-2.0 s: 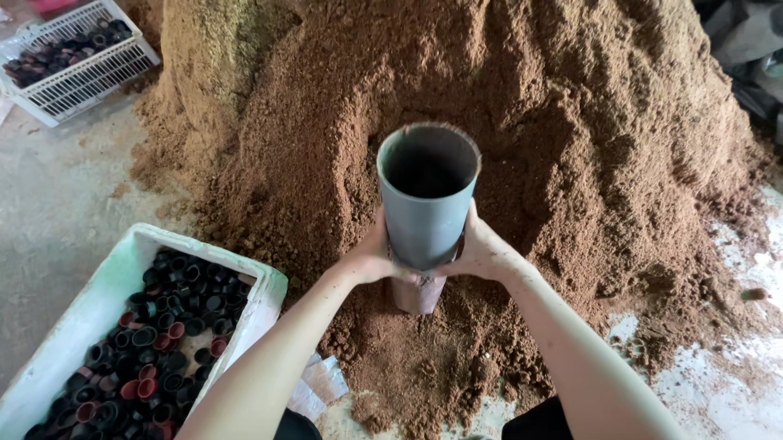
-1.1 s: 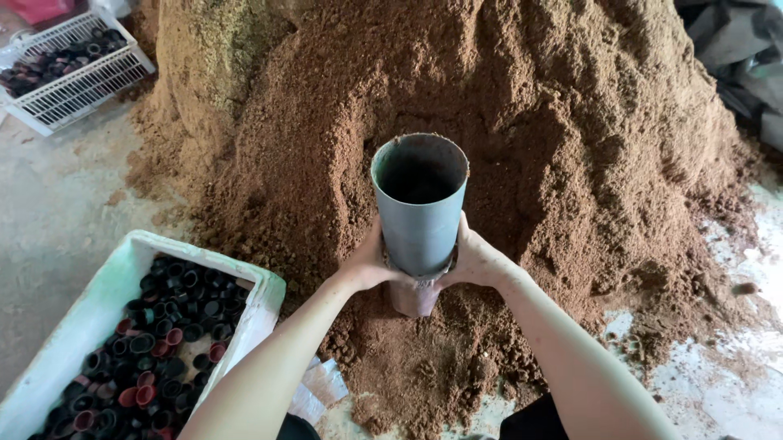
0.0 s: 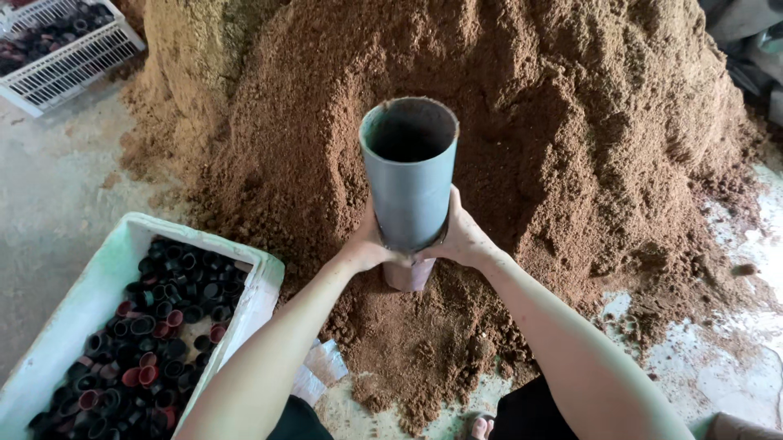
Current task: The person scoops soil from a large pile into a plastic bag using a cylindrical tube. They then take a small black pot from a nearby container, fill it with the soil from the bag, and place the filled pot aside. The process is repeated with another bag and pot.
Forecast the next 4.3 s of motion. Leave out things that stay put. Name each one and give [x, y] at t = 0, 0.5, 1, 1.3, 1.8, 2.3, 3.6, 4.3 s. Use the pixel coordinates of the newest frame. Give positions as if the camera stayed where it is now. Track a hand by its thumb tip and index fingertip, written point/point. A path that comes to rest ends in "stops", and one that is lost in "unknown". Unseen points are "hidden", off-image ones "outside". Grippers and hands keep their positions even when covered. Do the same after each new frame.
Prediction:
gray plastic tube: [410, 178] [429, 183] [484, 301] [509, 286] [516, 250] [528, 197] [454, 152] [415, 149]
clear plastic bag of soil: [407, 274] [416, 296] [444, 421] [461, 388] [475, 349] [487, 311] [420, 262] [413, 256]
left hand: [417, 263]/[381, 182] [428, 276]/[394, 192] [466, 383]/[446, 292] [489, 357]/[471, 286] [519, 304]/[486, 257] [535, 248]/[508, 215] [443, 241]/[407, 159] [426, 236]/[382, 162]
right hand: [412, 260]/[438, 178] [426, 277]/[454, 191] [466, 381]/[503, 299] [488, 353]/[520, 298] [494, 305]/[514, 273] [509, 246]/[527, 223] [439, 237]/[470, 151] [423, 230]/[441, 149]

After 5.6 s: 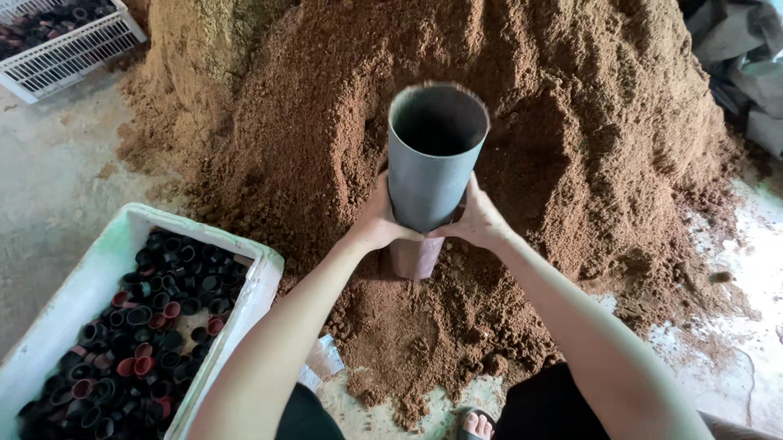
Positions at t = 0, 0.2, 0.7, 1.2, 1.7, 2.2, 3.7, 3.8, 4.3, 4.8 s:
gray plastic tube: [433, 161] [437, 158] [428, 164] [433, 166] [442, 151] [569, 120] [581, 299] [537, 262] [467, 136] [445, 150]
clear plastic bag of soil: [415, 258] [415, 260] [417, 261] [418, 265] [420, 258] [423, 230] [420, 230] [420, 233] [420, 232] [419, 225]
left hand: [427, 241]/[397, 170] [431, 241]/[400, 164] [428, 245]/[390, 172] [438, 243]/[394, 179] [439, 245]/[397, 183] [432, 245]/[400, 185] [396, 207]/[403, 191] [395, 209]/[402, 191] [392, 211]/[404, 194] [393, 204]/[405, 190]
right hand: [426, 236]/[455, 158] [429, 239]/[457, 158] [418, 232]/[451, 163] [415, 215]/[465, 143] [419, 203]/[472, 133] [538, 139]/[577, 120] [537, 320]/[583, 305] [508, 281]/[558, 262] [434, 168]/[498, 134] [422, 183]/[471, 157]

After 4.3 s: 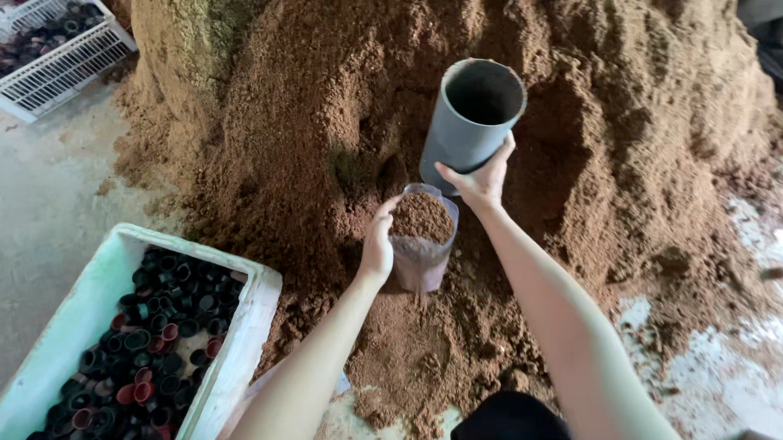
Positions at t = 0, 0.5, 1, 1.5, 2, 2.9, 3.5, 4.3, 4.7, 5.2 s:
gray plastic tube: [470, 127] [450, 145] [453, 153] stops
clear plastic bag of soil: [422, 237] [420, 229] [421, 236] [411, 233] [403, 257] [401, 263] [409, 263] [404, 265] [417, 273] [415, 269]
left hand: [390, 215]/[403, 195] [390, 208]/[404, 191] [393, 207]/[399, 191] [378, 213]/[383, 225] [373, 245]/[372, 254] [367, 245]/[363, 251] [377, 244]/[371, 249] [376, 250]/[369, 255] [381, 256]/[377, 265] [375, 248]/[375, 260]
right hand: [436, 164]/[507, 121] [424, 180]/[478, 147] [466, 190]/[483, 186] [458, 201]/[471, 223] [436, 232]/[450, 248] [438, 235]/[444, 241] [439, 231]/[452, 247] [441, 233]/[453, 252] [447, 256]/[463, 260] [452, 241]/[461, 253]

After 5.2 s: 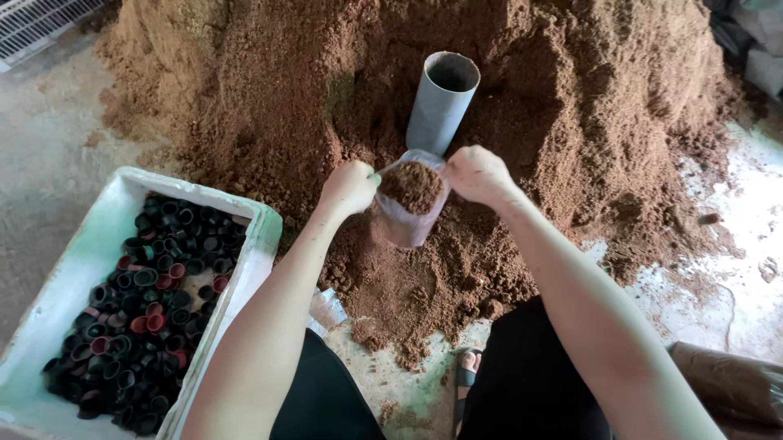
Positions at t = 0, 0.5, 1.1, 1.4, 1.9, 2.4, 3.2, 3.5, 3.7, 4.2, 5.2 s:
clear plastic bag of soil: [410, 199] [409, 210] [415, 259] [416, 257] [414, 292] [424, 286] [416, 293] [415, 296] [413, 295] [419, 271] [415, 268]
left hand: [375, 180]/[374, 193] [377, 189]/[375, 204] [389, 251]/[389, 259] [383, 251]/[379, 265] [387, 286]/[386, 299] [392, 286]/[391, 298] [385, 294]/[378, 310] [387, 289]/[381, 302] [397, 291]/[387, 301] [395, 257]/[393, 270] [388, 256]/[381, 273]
right hand: [443, 173]/[450, 186] [445, 192]/[451, 200] [443, 245]/[447, 251] [452, 245]/[459, 261] [444, 273]/[454, 277] [457, 278]/[471, 296] [451, 284]/[461, 294] [442, 288]/[454, 302] [444, 284]/[455, 299] [443, 264]/[453, 278] [447, 258]/[457, 268]

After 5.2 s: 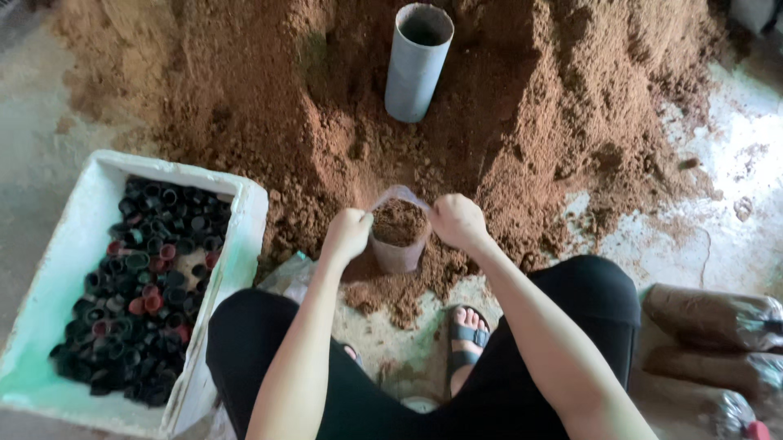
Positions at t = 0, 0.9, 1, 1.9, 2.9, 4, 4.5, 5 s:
clear plastic bag of soil: [399, 230] [395, 241] [391, 259] [378, 277] [380, 258] [389, 251] [385, 243] [378, 242]
left hand: [372, 221]/[366, 238] [365, 244]/[359, 267] [366, 257]/[364, 273] [356, 277]/[350, 291] [360, 253]/[358, 270] [364, 251]/[369, 267] [359, 240]/[362, 256] [352, 233]/[349, 250]
right hand: [429, 218]/[440, 228] [435, 228]/[438, 246] [426, 246]/[435, 254] [418, 266]/[430, 276] [409, 244]/[424, 251] [414, 243]/[430, 250] [423, 229]/[437, 242] [407, 225]/[422, 234]

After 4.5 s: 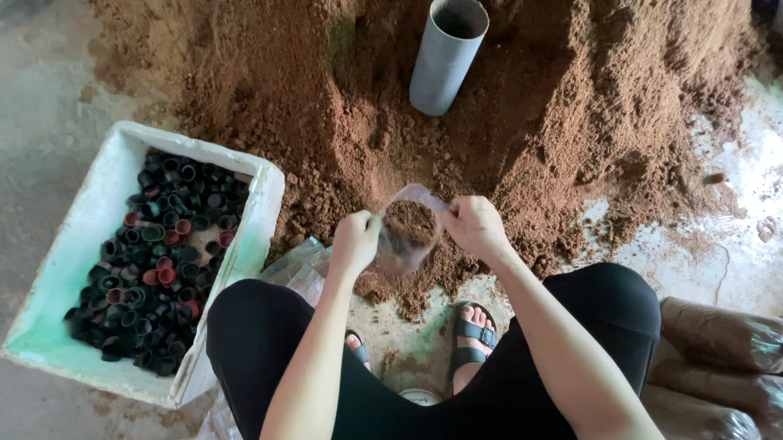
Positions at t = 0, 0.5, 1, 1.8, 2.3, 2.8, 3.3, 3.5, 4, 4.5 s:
clear plastic bag of soil: [407, 229] [401, 227] [400, 233] [402, 242] [402, 240] [400, 241] [401, 241] [405, 247] stops
left hand: [377, 224]/[378, 240] [370, 216]/[366, 233] [370, 226]/[367, 238] [364, 238]/[361, 251] [368, 239]/[360, 256] [371, 237]/[364, 254] [352, 227]/[354, 219] [365, 203]/[359, 199] [453, 191]/[457, 189] [399, 200]/[386, 198]
right hand: [442, 218]/[455, 232] [426, 213]/[440, 224] [424, 210]/[436, 217] [432, 236]/[444, 242] [430, 233]/[444, 241] [425, 227]/[437, 240] [434, 226]/[440, 241] [429, 211]/[432, 227] [405, 203]/[407, 200] [354, 177]/[360, 190]

